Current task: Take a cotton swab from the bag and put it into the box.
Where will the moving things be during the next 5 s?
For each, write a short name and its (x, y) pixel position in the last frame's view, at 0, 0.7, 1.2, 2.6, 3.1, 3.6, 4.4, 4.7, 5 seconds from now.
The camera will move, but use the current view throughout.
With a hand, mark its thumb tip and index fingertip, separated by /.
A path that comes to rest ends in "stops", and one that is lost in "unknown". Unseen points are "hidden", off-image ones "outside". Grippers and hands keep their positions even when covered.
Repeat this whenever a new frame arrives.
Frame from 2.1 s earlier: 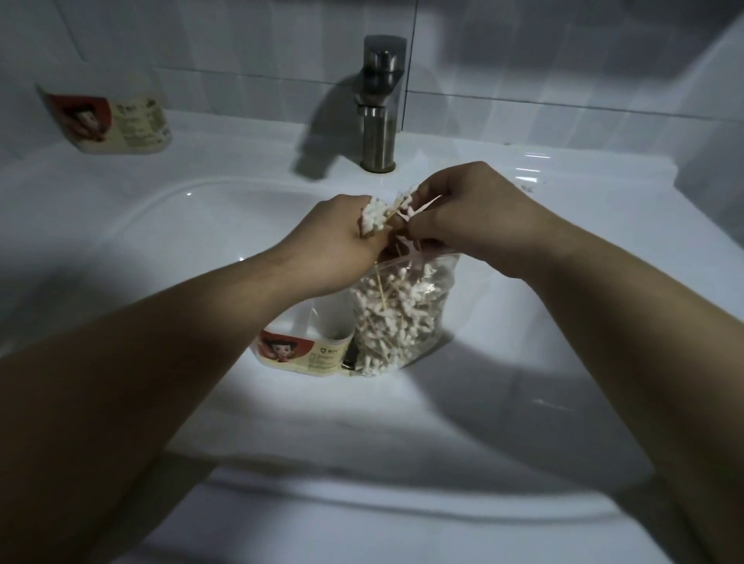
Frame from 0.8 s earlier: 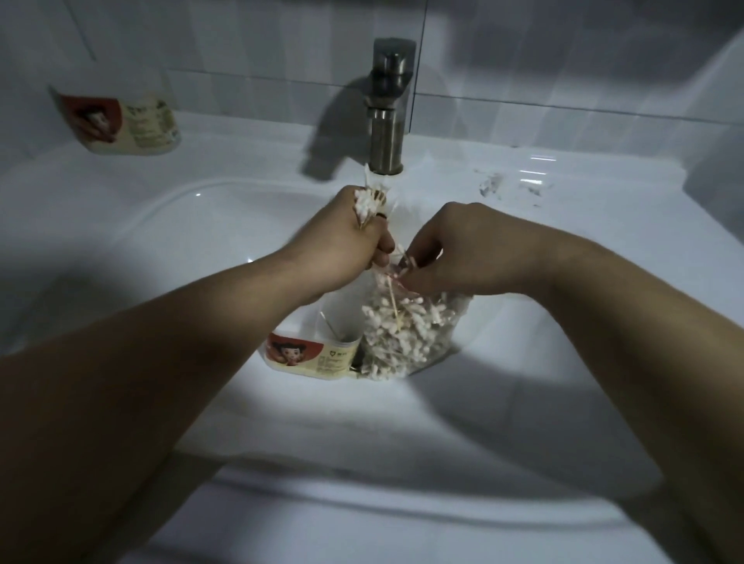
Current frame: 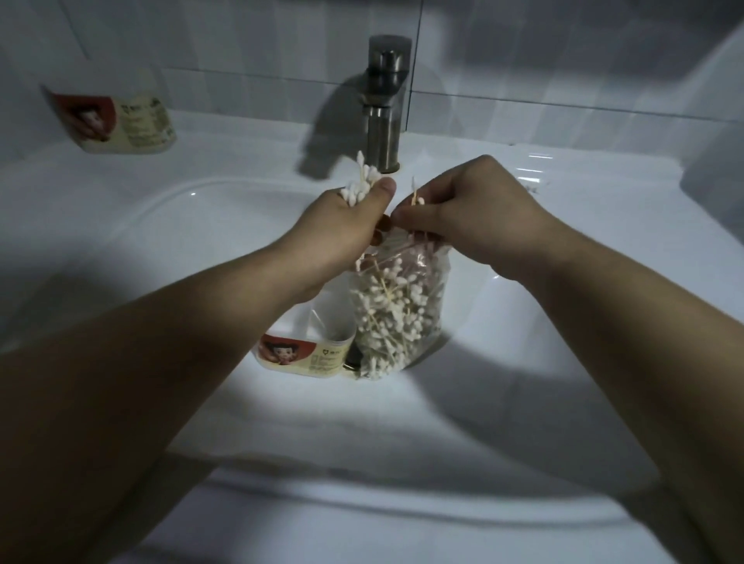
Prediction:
bunch of cotton swabs: (365, 202) (380, 211) (386, 212) (345, 199) (375, 219) (375, 225) stops
clear plastic bag of cotton swabs: (399, 305) (409, 313) (409, 313) (406, 325) (415, 321) (456, 366) stops
left hand: (392, 174)/(399, 212) (405, 219)/(412, 230) (408, 211)/(416, 234) (369, 175)/(370, 192) (401, 196)/(407, 224) (401, 201)/(409, 231) (420, 233)/(425, 234) (423, 248)/(424, 240) (423, 242)/(426, 230)
right hand: (397, 209)/(404, 219) (410, 183)/(411, 174) (417, 169)/(401, 174) (376, 293)/(372, 277) (412, 262)/(401, 251) (412, 202)/(409, 190) (409, 222)/(401, 195) (406, 220)/(403, 199) (408, 215)/(409, 190)

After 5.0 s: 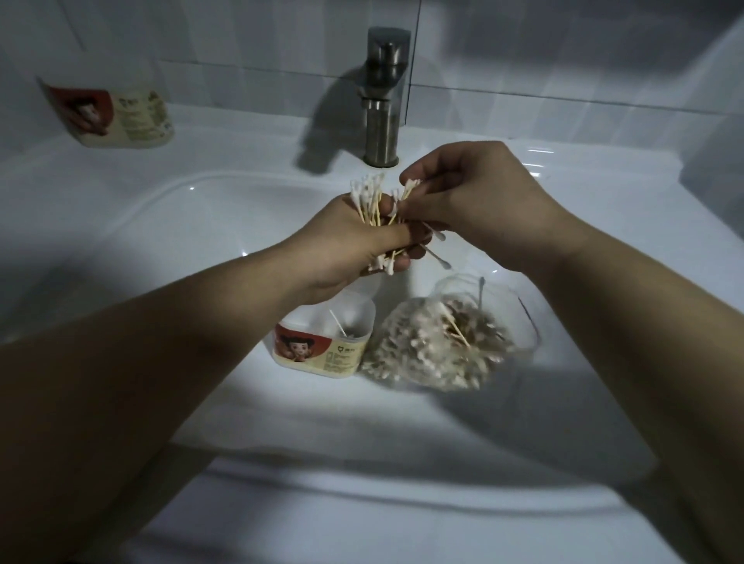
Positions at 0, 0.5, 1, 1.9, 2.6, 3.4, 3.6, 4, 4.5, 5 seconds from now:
bunch of cotton swabs: (375, 219) (366, 205) (371, 208) (370, 219) (370, 211) (368, 232) (367, 237) (367, 245) (363, 228) (365, 231)
clear plastic bag of cotton swabs: (448, 340) (448, 340) (448, 340) (448, 340) (448, 340) (448, 340) (448, 340) (448, 340) (448, 340) (449, 357)
left hand: (422, 236)/(425, 223) (385, 203)/(391, 200) (393, 190)/(407, 204) (407, 218)/(418, 222) (408, 210)/(409, 217) (403, 245)/(413, 246) (400, 241)/(415, 239) (396, 239)/(415, 234) (403, 220)/(400, 224) (405, 223)/(396, 228)
right hand: (406, 209)/(408, 183) (427, 202)/(418, 170) (405, 179)/(402, 175) (366, 267)/(364, 166) (360, 260)/(365, 157) (361, 288)/(357, 181) (361, 293)/(350, 181) (370, 314)/(349, 181) (381, 252)/(373, 170) (445, 318)/(413, 304)

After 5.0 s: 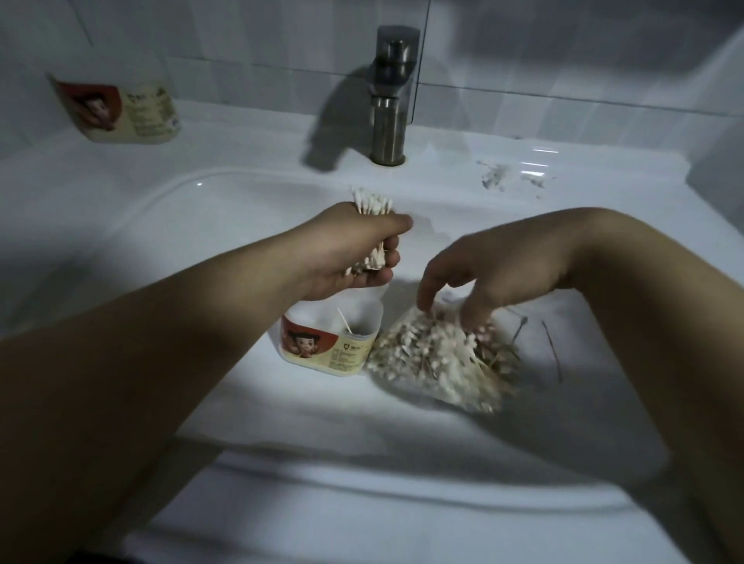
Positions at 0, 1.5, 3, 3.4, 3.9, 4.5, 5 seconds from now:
bunch of cotton swabs: (372, 229) (358, 204) (380, 216) (375, 197) (389, 218) (366, 197) (348, 186)
clear plastic bag of cotton swabs: (458, 355) (419, 296) stops
left hand: (412, 221)/(403, 227) (393, 211)/(383, 203) (412, 227)/(406, 224) (418, 203)/(422, 206) (424, 223)/(428, 222) (388, 185)/(409, 196) (386, 215)/(378, 179)
right hand: (452, 317)/(419, 303) (416, 263)/(387, 259) (419, 212)/(422, 211) (420, 195)/(423, 190) (423, 183)/(423, 173) (443, 172)/(440, 162) (422, 225)/(411, 219)

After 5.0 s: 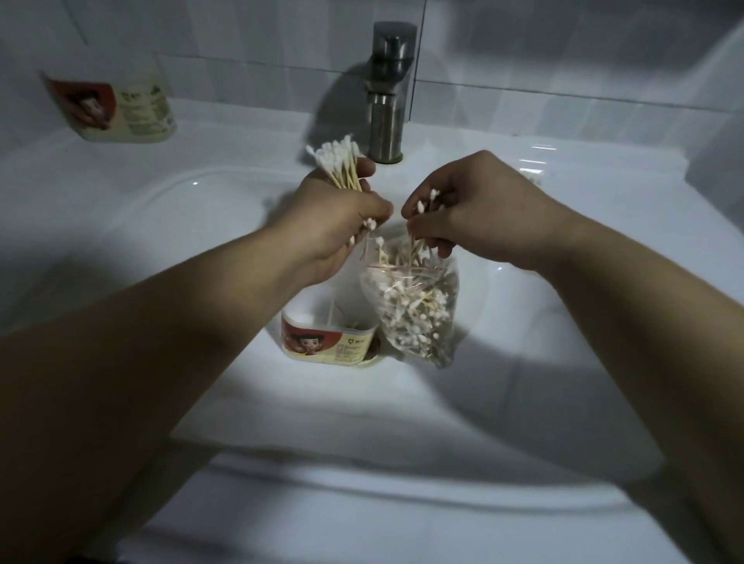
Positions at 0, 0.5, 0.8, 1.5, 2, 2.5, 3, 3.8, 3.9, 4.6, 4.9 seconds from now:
bunch of cotton swabs: (345, 184) (343, 188) (326, 171) (357, 187) (376, 194) (386, 196) (363, 180) (312, 158) (302, 156) (373, 192) (374, 198)
left hand: (384, 213)/(375, 176) (375, 206)/(364, 175) (353, 175)/(347, 160) (391, 189)/(380, 182) (420, 210)/(407, 198) (413, 204)/(425, 200) (386, 160)/(398, 166) (331, 127)/(337, 142) (327, 124)/(334, 146) (406, 183)/(412, 189) (410, 199)/(419, 198)
right hand: (420, 222)/(409, 217) (418, 223)/(408, 218) (416, 226)/(406, 221) (415, 222)/(407, 217) (420, 184)/(416, 178) (423, 161)/(412, 115) (397, 171)/(391, 160) (398, 237)/(409, 257) (399, 230)/(410, 252) (370, 260)/(374, 157) (368, 269)/(380, 124)

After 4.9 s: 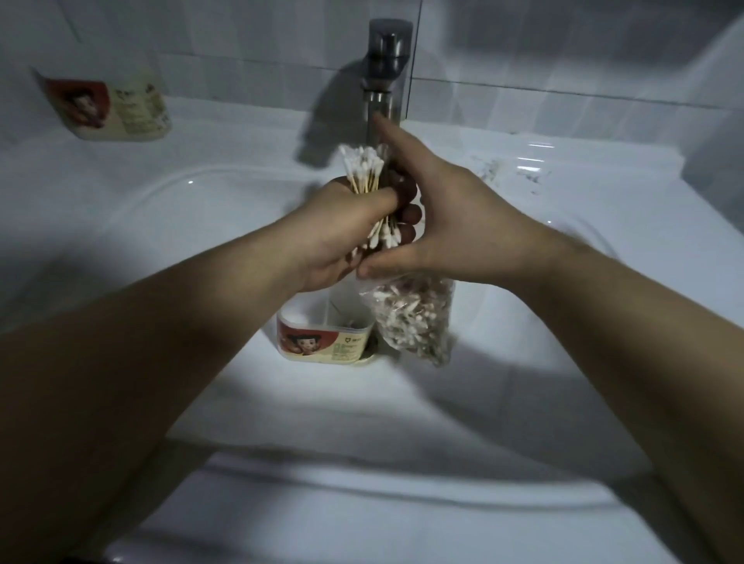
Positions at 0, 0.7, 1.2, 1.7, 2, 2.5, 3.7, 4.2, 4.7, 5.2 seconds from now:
bunch of cotton swabs: (370, 197) (370, 204) (346, 184) (350, 184) (356, 186) (359, 189) (381, 203) (375, 196) (374, 194) (355, 169)
left hand: (406, 197)/(415, 196) (408, 194)/(412, 199) (379, 167)/(382, 177) (381, 168)/(380, 178) (389, 172)/(386, 187) (386, 169)/(395, 178) (406, 225)/(417, 207) (398, 195)/(407, 193) (401, 190)/(418, 186) (383, 161)/(397, 150)
right hand: (364, 267)/(376, 122) (366, 263)/(370, 140) (368, 247)/(377, 153) (383, 282)/(371, 273) (385, 279)/(369, 274) (397, 205)/(401, 211) (442, 129)/(434, 130) (458, 115)/(452, 118) (405, 169)/(412, 158) (370, 215)/(390, 235)

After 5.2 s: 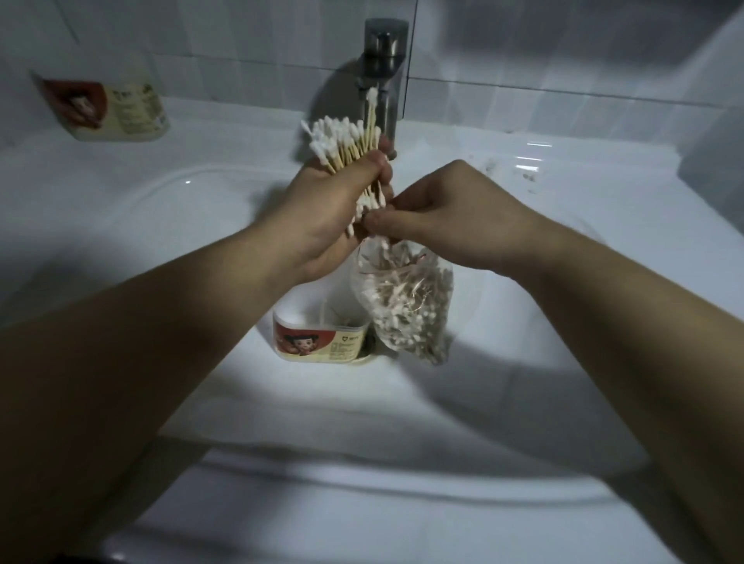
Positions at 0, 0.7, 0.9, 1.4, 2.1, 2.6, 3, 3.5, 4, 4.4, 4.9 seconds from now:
bunch of cotton swabs: (351, 167) (348, 166) (343, 167) (356, 177) (360, 184) (365, 193) (337, 168) (346, 174) (350, 177) (349, 178) (334, 168)
left hand: (379, 160)/(393, 149) (377, 153)/(384, 143) (367, 147)/(369, 137) (403, 159)/(393, 180) (392, 172)/(393, 179) (401, 179)/(408, 182) (372, 153)/(366, 164) (381, 158)/(377, 169) (377, 160)/(386, 165) (377, 161)/(385, 165) (356, 145)/(363, 152)
right hand: (366, 214)/(386, 234) (375, 213)/(384, 242) (382, 222)/(391, 249) (396, 188)/(392, 215) (375, 251)/(385, 125) (375, 249)/(369, 156) (379, 271)/(378, 247) (376, 274)/(375, 277) (390, 207)/(403, 215) (395, 213)/(395, 214) (416, 170)/(417, 183)

